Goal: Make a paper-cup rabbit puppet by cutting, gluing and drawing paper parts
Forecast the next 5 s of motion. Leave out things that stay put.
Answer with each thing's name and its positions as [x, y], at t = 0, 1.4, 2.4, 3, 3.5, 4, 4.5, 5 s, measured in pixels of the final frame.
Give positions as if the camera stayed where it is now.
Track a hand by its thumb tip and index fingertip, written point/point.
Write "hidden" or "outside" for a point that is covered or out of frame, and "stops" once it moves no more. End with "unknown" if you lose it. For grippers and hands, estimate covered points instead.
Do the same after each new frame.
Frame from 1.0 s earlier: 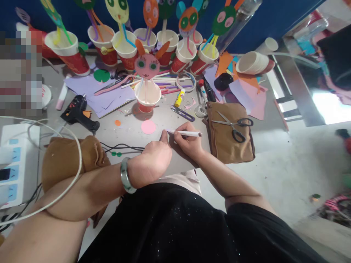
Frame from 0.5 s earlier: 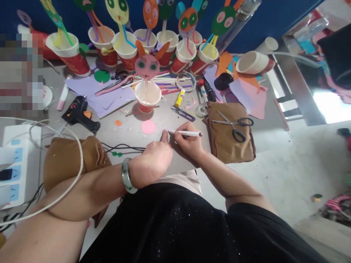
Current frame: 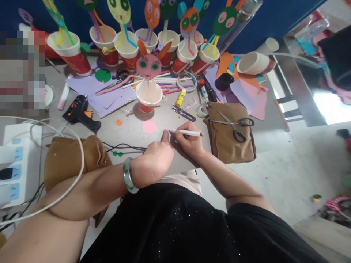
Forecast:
white marker pen: [188, 133] [189, 133] [189, 133] [189, 133] [189, 133] [188, 133] [197, 133] [207, 136]
left hand: [163, 150]/[166, 142] [162, 151]/[167, 141] [163, 151]/[167, 142] [163, 151]/[167, 142] [164, 150]/[167, 142] [164, 150]/[167, 142] [166, 149]/[169, 142] [180, 158]/[181, 156]
right hand: [176, 130]/[178, 133] [177, 131]/[180, 134] [177, 130]/[180, 134] [178, 131]/[180, 135] [178, 129]/[180, 133] [177, 130]/[179, 133] [187, 128]/[187, 128] [199, 132]/[196, 127]

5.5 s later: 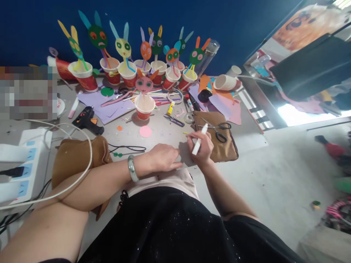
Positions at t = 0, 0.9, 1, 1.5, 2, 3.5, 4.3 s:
white marker pen: [200, 140] [181, 145] [181, 144] [180, 144] [180, 145] [180, 144] [182, 138]
left hand: [183, 164]/[174, 159] [176, 154]/[175, 157] [176, 154]/[175, 155] [176, 154]/[176, 155] [177, 155]/[176, 156] [174, 155]/[176, 156] [180, 144]/[178, 145]
right hand: [188, 137]/[188, 135] [193, 129]/[193, 128] [196, 127]/[193, 129] [194, 131]/[196, 132] [194, 132]/[195, 130] [188, 134]/[189, 134] [187, 128]/[193, 135]

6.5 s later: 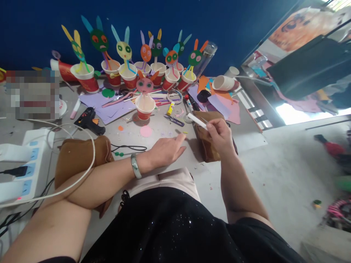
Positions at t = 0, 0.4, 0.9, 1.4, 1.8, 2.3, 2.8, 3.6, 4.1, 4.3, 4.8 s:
white marker pen: [198, 121] [178, 119] stops
left hand: [183, 148]/[182, 141] [185, 166]/[174, 164] [179, 168]/[171, 165] [176, 157]/[177, 162] [174, 163]/[169, 164] [174, 162]/[168, 163] [175, 158]/[170, 159] [178, 137]/[176, 138] [180, 137]/[177, 138] [181, 138]/[177, 138] [176, 137]/[177, 134]
right hand: [204, 124]/[206, 127] [181, 134]/[180, 134] unknown

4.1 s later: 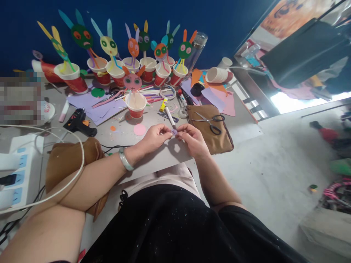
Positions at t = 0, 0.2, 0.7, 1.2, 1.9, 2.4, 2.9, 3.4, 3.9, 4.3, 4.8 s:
yellow glue tube: [163, 105] [163, 105] [163, 105] [163, 105] [163, 105] [163, 105] [163, 105] [162, 105] [170, 92] [186, 100] [181, 120]
left hand: [173, 134]/[170, 135] [174, 134]/[170, 135] [169, 134]/[171, 131] [172, 136]/[174, 137] [172, 136]/[173, 136] [172, 137]/[171, 138] [170, 143]/[170, 144] [168, 147]/[170, 147] [167, 143]/[170, 144] [175, 135]/[171, 136] [170, 133]/[168, 133]
right hand: [177, 133]/[177, 132] [175, 133]/[177, 134] [177, 131]/[179, 132] [175, 133]/[179, 135] [175, 133]/[180, 136] [174, 133]/[180, 136] [170, 120]/[172, 117] [167, 105]/[165, 103] [166, 96]/[166, 95] [181, 98]/[183, 101] [170, 130]/[177, 117]

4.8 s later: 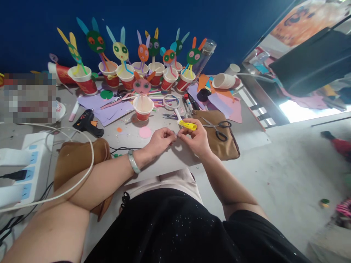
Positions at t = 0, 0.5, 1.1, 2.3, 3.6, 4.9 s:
yellow glue tube: [189, 126] [185, 129] [187, 133] [186, 140] [180, 137] [184, 135]
small purple paper cutout: [177, 137] [176, 140] [178, 144] [179, 152] hidden [173, 142]
left hand: [176, 137]/[173, 137] [173, 134]/[169, 129] [171, 133]/[170, 133] [173, 131]/[171, 135] [176, 172]/[171, 178] [177, 169]/[174, 159]
right hand: [176, 135]/[183, 122] [176, 140]/[181, 127] [179, 144]/[182, 130] [178, 152]/[178, 138] [177, 142]/[174, 135] [179, 138]/[178, 136]

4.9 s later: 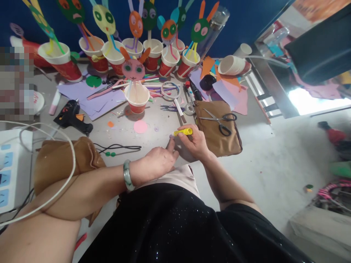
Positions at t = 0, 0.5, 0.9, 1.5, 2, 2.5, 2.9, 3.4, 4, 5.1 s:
yellow glue tube: [185, 132] [179, 134] [190, 127] [182, 130] [178, 133] [189, 126] [179, 133] [181, 134] [180, 135] [180, 130]
left hand: [175, 166]/[172, 155] [177, 173]/[172, 157] [177, 176]/[171, 159] [176, 174]/[171, 158] stops
right hand: [178, 133]/[177, 131] [173, 135]/[173, 134] [183, 126]/[182, 127] [175, 131]/[178, 132] [171, 134]/[174, 134] [183, 127]/[184, 127] [173, 133]/[175, 132] [174, 134]/[176, 133] [172, 136]/[173, 134] [175, 132]/[176, 130]

